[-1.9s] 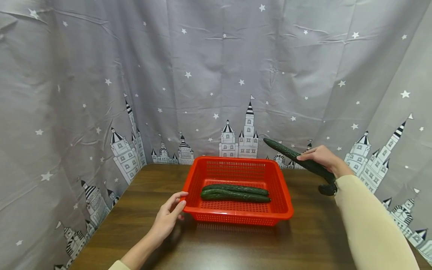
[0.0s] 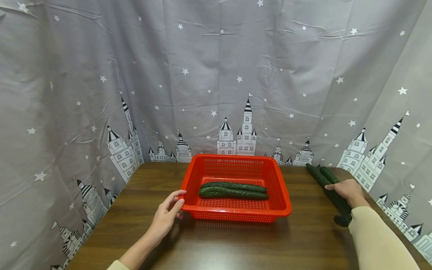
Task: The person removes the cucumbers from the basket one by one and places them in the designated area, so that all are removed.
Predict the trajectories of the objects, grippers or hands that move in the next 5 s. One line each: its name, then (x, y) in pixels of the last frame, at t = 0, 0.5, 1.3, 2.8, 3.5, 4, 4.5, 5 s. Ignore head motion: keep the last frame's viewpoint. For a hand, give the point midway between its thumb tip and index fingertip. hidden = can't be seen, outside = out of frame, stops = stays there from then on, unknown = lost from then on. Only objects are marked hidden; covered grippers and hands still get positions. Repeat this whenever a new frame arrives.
right hand: (323, 188) (324, 190) (309, 170) (243, 154) (231, 167) (229, 176) (229, 184) (230, 185)

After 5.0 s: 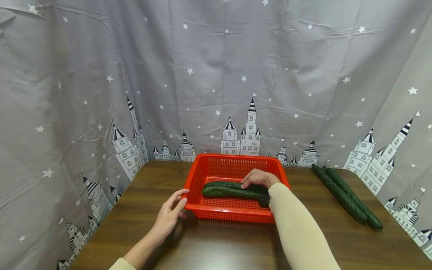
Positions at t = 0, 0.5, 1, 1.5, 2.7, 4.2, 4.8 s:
dark green cucumber: (237, 185) (238, 183) (239, 183) (239, 184) (244, 167) (296, 158) (314, 170)
right hand: (233, 185) (234, 182) (233, 183) (234, 183) (238, 166) (285, 156) (302, 170)

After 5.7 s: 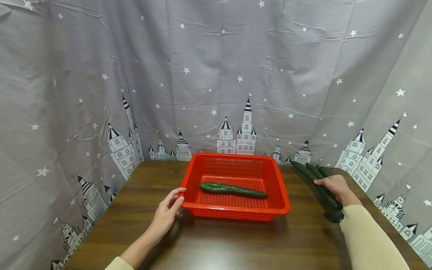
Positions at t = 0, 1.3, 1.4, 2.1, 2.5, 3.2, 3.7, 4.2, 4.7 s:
right hand: (308, 184) (298, 173) (295, 170) (268, 157) (254, 155) (234, 163) (228, 172) (227, 182) (227, 189)

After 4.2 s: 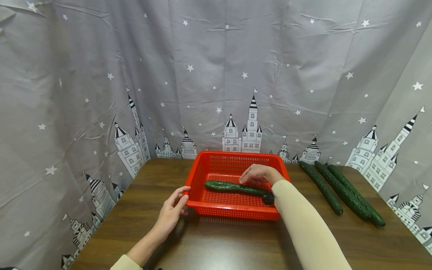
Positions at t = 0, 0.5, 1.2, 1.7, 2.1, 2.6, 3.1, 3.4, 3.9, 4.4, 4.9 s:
dark green cucumber: (239, 188) (239, 188) (238, 184) (239, 183) (239, 183) (239, 183) (238, 182) (239, 180) (243, 170) (252, 158) (268, 152)
right hand: (231, 181) (232, 187) (231, 183) (230, 181) (231, 182) (230, 182) (230, 181) (230, 178) (233, 168) (241, 157) (255, 151)

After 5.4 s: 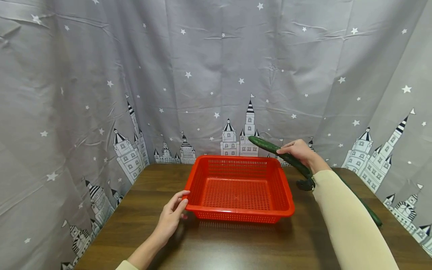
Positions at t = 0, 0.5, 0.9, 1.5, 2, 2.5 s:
dark green cucumber: (283, 155) (296, 159) (302, 167) (306, 177) (307, 187) (305, 190)
right hand: (268, 151) (282, 157) (288, 165) (293, 175) (294, 184) (293, 189)

